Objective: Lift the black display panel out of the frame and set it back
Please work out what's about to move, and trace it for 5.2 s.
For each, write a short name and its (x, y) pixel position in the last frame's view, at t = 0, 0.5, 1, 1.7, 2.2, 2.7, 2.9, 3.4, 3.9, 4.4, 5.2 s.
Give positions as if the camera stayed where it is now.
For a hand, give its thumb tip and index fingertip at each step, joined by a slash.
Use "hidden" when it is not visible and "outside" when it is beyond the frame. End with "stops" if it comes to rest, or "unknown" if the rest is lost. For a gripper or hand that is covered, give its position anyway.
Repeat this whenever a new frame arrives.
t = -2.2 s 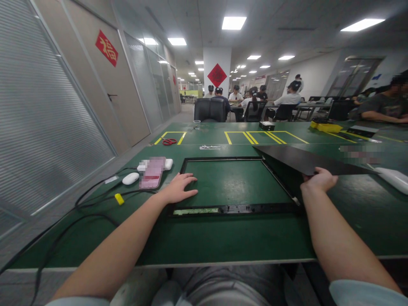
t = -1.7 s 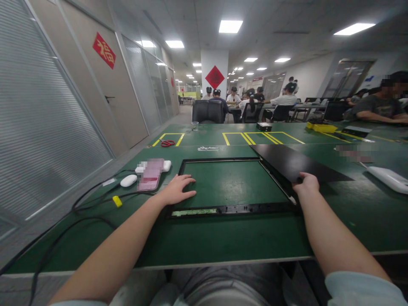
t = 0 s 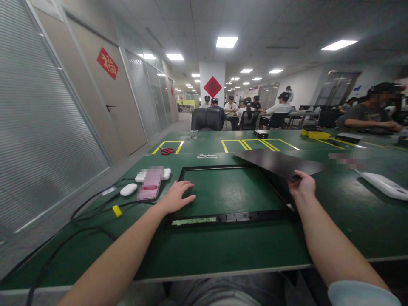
black display panel: (278, 163) (234, 166) (221, 173) (222, 178) (221, 179) (225, 181) (225, 182) stops
left hand: (195, 197)/(195, 188) (172, 168)/(182, 173) (172, 174)/(176, 167) (180, 183)/(179, 174) (181, 186)/(178, 176) (184, 187)/(181, 178) (184, 188)/(182, 180) (188, 185)/(182, 183) (188, 187)/(186, 180) stops
right hand: (293, 173)/(298, 170) (283, 170)/(282, 165) (271, 177)/(269, 174) (274, 177)/(274, 176) (276, 176)/(275, 178) (276, 179)/(275, 179) (276, 179)/(275, 179) (276, 181)/(274, 181) stops

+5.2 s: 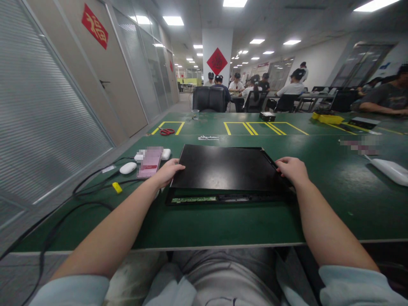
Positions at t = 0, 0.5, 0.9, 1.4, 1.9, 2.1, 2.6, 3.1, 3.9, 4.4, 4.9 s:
left hand: (187, 169)/(184, 162) (187, 169)/(185, 161) (186, 170)/(186, 161) (187, 167)/(185, 158) (188, 166)/(184, 162) (189, 170)/(184, 166) (188, 175)/(183, 170) (188, 174)/(183, 171) (195, 195)/(202, 178) (191, 195)/(202, 181) (191, 194)/(201, 182)

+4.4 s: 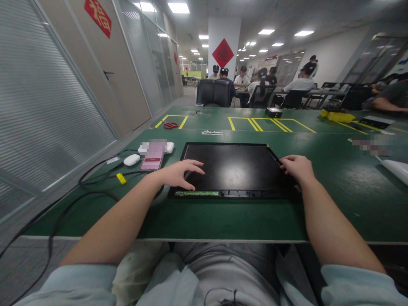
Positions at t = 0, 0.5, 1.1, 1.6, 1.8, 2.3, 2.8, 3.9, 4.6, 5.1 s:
left hand: (193, 189)/(204, 175) (193, 188)/(204, 177) (194, 188)/(203, 178) (195, 178)/(201, 173) (189, 166)/(193, 157) (183, 167)/(188, 158) (181, 166)/(189, 155) (189, 154)/(183, 147) (192, 153)/(190, 154) (193, 157)/(190, 153)

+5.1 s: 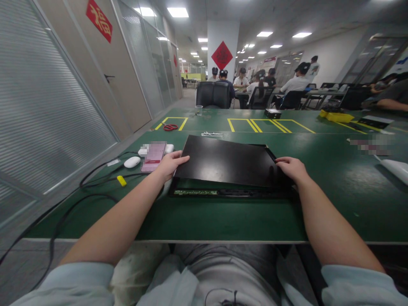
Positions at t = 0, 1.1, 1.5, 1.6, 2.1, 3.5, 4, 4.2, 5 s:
black display panel: (228, 161) (245, 151) (277, 139) (291, 139) (310, 146) (302, 151) (297, 145) (283, 142) (241, 139)
left hand: (192, 159)/(189, 154) (183, 148)/(187, 148) (191, 167)/(190, 155) (192, 170)/(191, 158) (194, 171)/(190, 160) (193, 170)/(189, 162) (193, 170)/(191, 161) (191, 166)/(191, 158) (187, 153)/(182, 144)
right hand: (277, 164)/(275, 163) (298, 152)/(296, 149) (305, 150)/(313, 147) (308, 150)/(319, 149) (316, 157)/(333, 155) (304, 167)/(320, 164) (306, 155)/(320, 155) (305, 152)/(315, 150) (292, 153)/(293, 145)

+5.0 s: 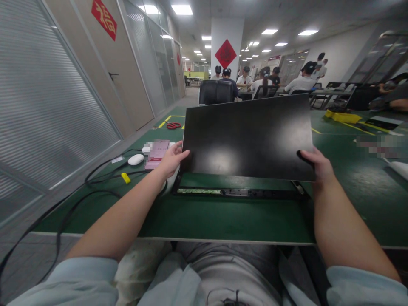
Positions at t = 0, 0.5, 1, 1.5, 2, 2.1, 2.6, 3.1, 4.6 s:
black display panel: (245, 139) (241, 140) (236, 150) (236, 156) stops
left hand: (191, 151)/(185, 142) (192, 153)/(185, 141) (193, 158)/(185, 149) (196, 160)/(185, 152) (197, 162)/(188, 151) (197, 162)/(188, 151) (196, 165)/(188, 154) (197, 165)/(190, 153) (197, 163)/(190, 151)
right hand: (297, 153)/(299, 145) (288, 152)/(288, 147) (282, 156)/(281, 153) (277, 160)/(281, 157) stops

